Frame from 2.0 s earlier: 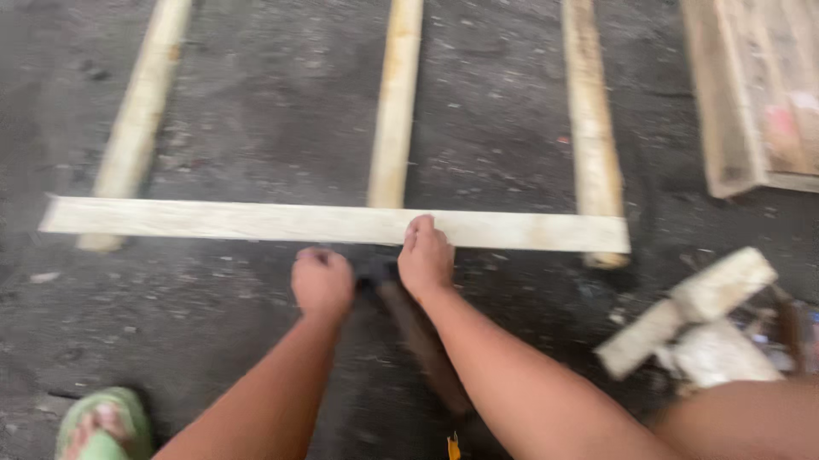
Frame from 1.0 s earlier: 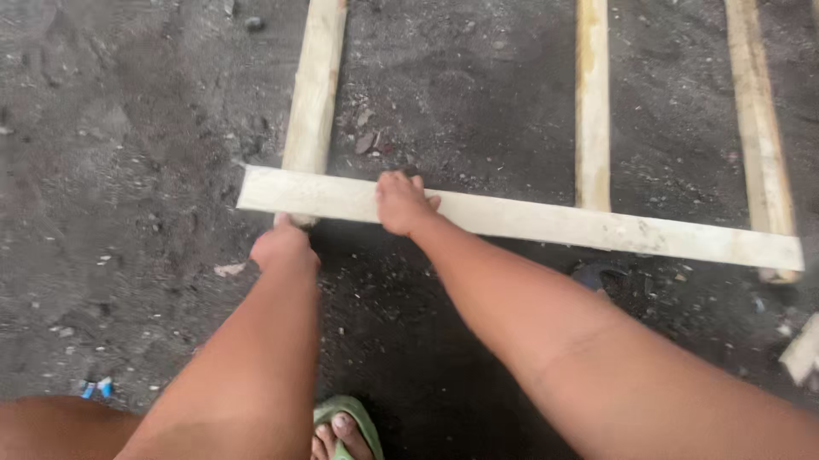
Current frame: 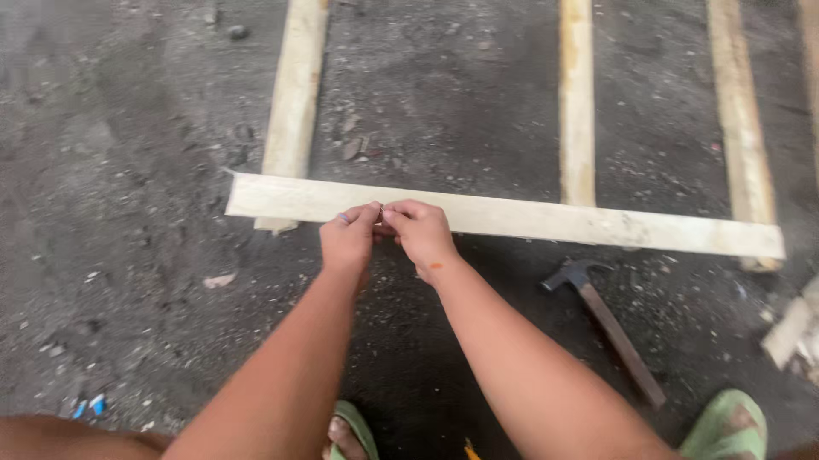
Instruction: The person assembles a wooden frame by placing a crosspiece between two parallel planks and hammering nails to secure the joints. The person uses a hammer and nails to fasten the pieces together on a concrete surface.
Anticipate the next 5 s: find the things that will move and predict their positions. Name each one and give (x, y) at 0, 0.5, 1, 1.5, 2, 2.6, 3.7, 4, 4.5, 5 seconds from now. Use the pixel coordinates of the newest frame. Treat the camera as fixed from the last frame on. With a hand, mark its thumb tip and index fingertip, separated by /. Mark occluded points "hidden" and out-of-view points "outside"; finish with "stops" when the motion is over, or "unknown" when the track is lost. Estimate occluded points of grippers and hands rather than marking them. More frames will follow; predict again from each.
claw hammer with wooden handle: (610, 326) (610, 326) (598, 318) (460, 246) (318, 200) (313, 214) (288, 205) (317, 199) (346, 205) (318, 227)
left hand: (376, 207)/(384, 211) (464, 243)/(464, 236) (288, 184)/(283, 184) (284, 195)/(279, 191) (282, 197)/(278, 193) (284, 198)/(280, 197) (311, 213)/(235, 194) (312, 211)/(230, 193) (268, 216)/(217, 219) (248, 258)/(264, 256)
right hand: (389, 214)/(384, 218) (482, 240)/(483, 219) (588, 341)/(595, 336) (451, 269)/(452, 260) (331, 233)/(334, 174) (335, 248)/(325, 196) (315, 243)/(302, 191) (329, 246)/(339, 189) (358, 250)/(369, 184) (336, 258)/(324, 198)

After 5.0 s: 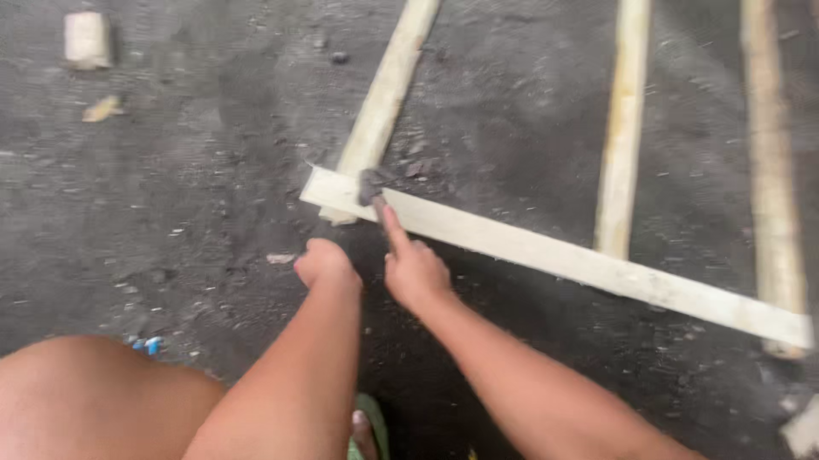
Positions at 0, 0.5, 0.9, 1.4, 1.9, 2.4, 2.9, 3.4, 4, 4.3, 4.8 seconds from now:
claw hammer with wooden handle: (386, 224) (396, 232) (375, 215) (483, 252) (376, 216) (532, 312) (597, 314) (617, 316) (631, 320) (629, 327) (629, 327)
left hand: (314, 241)/(323, 245) (341, 258)/(351, 278) (326, 270)/(345, 281) (397, 245)/(414, 252) (335, 282)/(359, 283) (461, 244)/(484, 254) (585, 267)/(557, 258) (611, 279)/(574, 266) (616, 268)/(592, 254) (660, 265)/(657, 249) (636, 284)/(636, 278)
right hand: (392, 256)/(393, 201) (389, 260)/(389, 204) (382, 246)/(382, 191) (470, 266)/(496, 218) (383, 238)/(375, 194) (530, 297)/(533, 272) (757, 356)/(755, 359) (754, 376)/(755, 374) (783, 331)/(797, 338) (680, 265)/(668, 264) (655, 286)/(646, 275)

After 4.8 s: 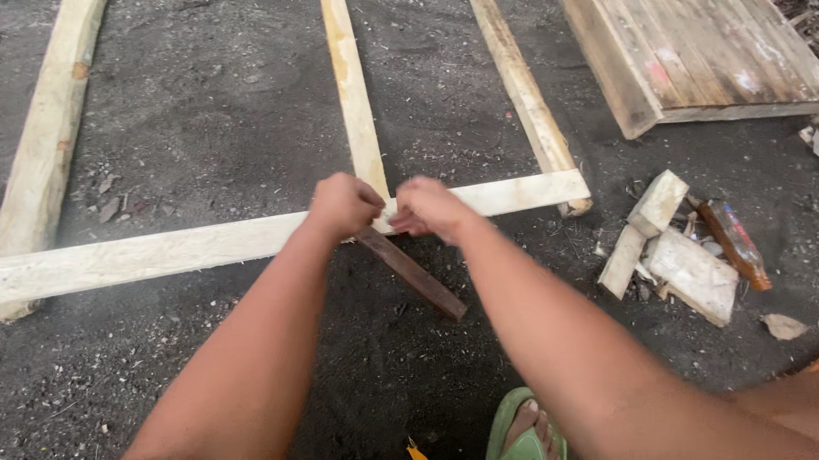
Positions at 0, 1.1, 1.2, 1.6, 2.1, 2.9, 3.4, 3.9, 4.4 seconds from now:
claw hammer with wooden handle: (397, 258) (599, 213) (612, 224) (607, 248) (654, 186) (632, 194) (607, 195) (641, 191) (664, 197)
left hand: (378, 212)/(380, 206) (581, 174)/(576, 168) (585, 180)/(581, 177) (592, 181)/(589, 178) (594, 180)/(591, 178) (593, 181)/(592, 177) (548, 210)/(556, 180) (548, 214)/(555, 182) (557, 210)/(559, 184)
right hand: (399, 205)/(398, 197) (600, 197)/(586, 214) (608, 212)/(597, 226) (609, 239)/(592, 254) (638, 202)/(673, 188) (618, 209)/(652, 195) (598, 214)/(633, 198) (621, 194)/(669, 183) (650, 195)/(699, 188)

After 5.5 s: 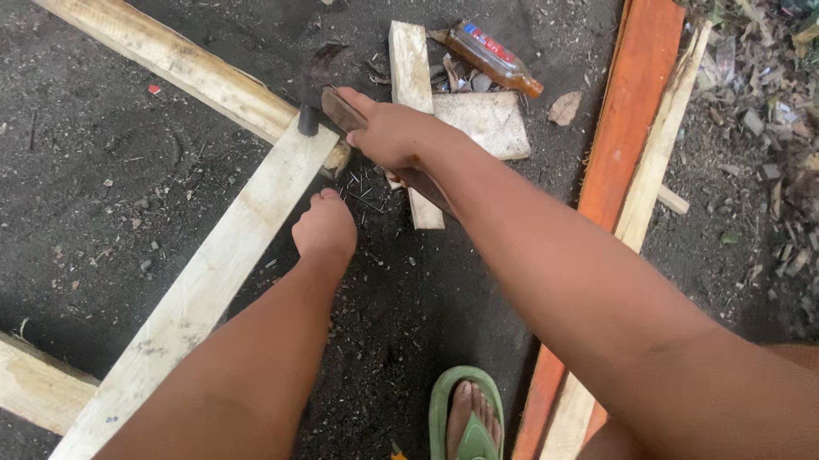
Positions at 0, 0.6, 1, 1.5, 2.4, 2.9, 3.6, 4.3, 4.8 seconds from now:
claw hammer with wooden handle: (356, 125) (195, 283) outside outside outside outside outside outside outside
left hand: (336, 206)/(330, 200) (262, 379)/(246, 365) outside outside outside outside outside outside outside
right hand: (355, 138)/(344, 84) (143, 261)/(136, 194) outside outside outside outside outside outside outside

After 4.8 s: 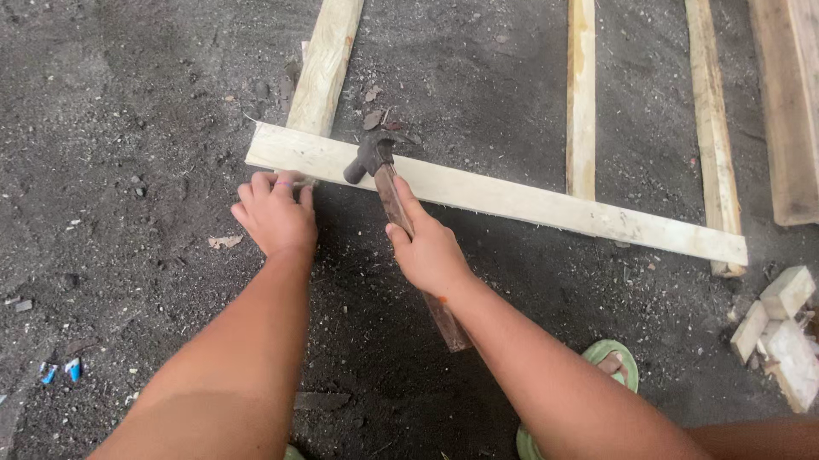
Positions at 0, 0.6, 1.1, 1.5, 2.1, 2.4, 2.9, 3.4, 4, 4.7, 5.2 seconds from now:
claw hammer with wooden handle: (402, 224) (406, 227) (411, 226) (375, 198) (345, 177) (346, 180) (366, 208) (371, 106) (365, 138) (326, 165) (341, 144)
left hand: (309, 191)/(300, 183) (274, 148)/(262, 135) (301, 158)/(298, 155) (298, 157)/(294, 153) (300, 161)/(297, 156) (301, 163)/(298, 160) (296, 162)/(294, 158) (226, 224)/(193, 217) (193, 178)/(180, 184) (207, 186)/(202, 194) (203, 192)/(206, 194)
right hand: (388, 230)/(399, 174) (394, 229)/(405, 176) (396, 226)/(407, 172) (366, 211)/(375, 149) (346, 201)/(344, 138) (345, 211)/(347, 149) (360, 233)/(369, 174) (362, 165)/(383, 88) (353, 206)/(359, 148) (313, 177)/(297, 105) (340, 160)/(325, 93)

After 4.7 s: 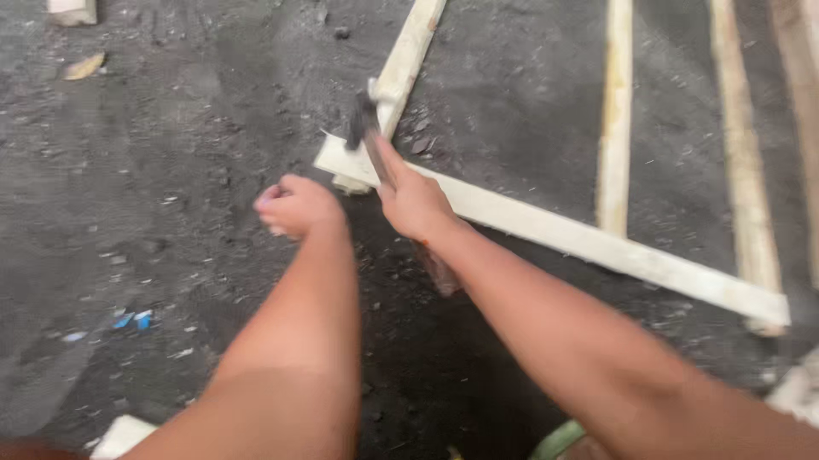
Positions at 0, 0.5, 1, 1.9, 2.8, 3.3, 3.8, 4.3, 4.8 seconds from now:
claw hammer with wooden handle: (386, 172) (400, 159) (416, 194) (506, 291) (573, 262) (616, 321) (591, 275) (585, 289) (585, 289)
pale flat wooden crosspiece: (544, 226) (544, 226) (544, 226) (527, 226) (536, 239) stops
left hand: (286, 183)/(280, 191) (282, 189)/(282, 192) (308, 174)/(316, 193) (353, 162)/(349, 168) (484, 248)/(482, 252) (729, 237)/(694, 220) (629, 331)/(605, 359) (663, 344)/(640, 357) (689, 272)/(680, 293)
right hand: (376, 180)/(373, 121) (398, 170)/(395, 115) (404, 194)/(415, 133) (487, 269)/(506, 232) (577, 284)/(595, 281) (702, 276)/(641, 278) (752, 356)/(756, 366) (765, 333)/(744, 327) (683, 276)/(671, 270)

